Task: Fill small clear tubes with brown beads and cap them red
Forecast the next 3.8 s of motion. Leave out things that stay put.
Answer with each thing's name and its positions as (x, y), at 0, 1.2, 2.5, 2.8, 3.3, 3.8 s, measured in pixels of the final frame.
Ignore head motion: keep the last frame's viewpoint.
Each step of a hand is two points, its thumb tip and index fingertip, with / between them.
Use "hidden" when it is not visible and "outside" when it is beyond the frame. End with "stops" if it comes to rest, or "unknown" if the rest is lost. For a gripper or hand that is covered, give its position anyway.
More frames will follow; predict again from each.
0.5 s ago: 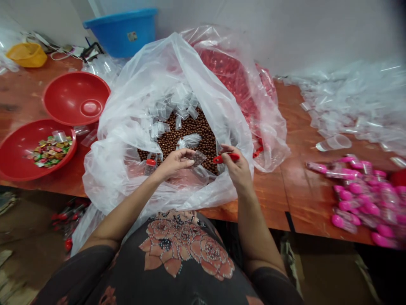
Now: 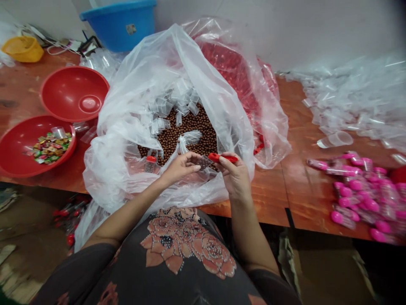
clear tube of brown beads: (202, 162) (201, 166) (200, 177) (199, 179) (199, 181) (194, 173)
red cap: (214, 157) (205, 159) (201, 168) (201, 170) (202, 172) (197, 163)
red cap: (230, 158) hidden hidden hidden hidden (211, 163)
left hand: (202, 168)/(202, 160) (202, 170)/(200, 162) (195, 152)/(212, 172) (195, 152)/(216, 172) (198, 154)/(216, 174) (197, 150)/(211, 158)
right hand: (220, 158)/(223, 155) (203, 175)/(208, 158) (197, 183)/(196, 163) (199, 186)/(196, 166) (207, 176)/(198, 168) (209, 167)/(207, 158)

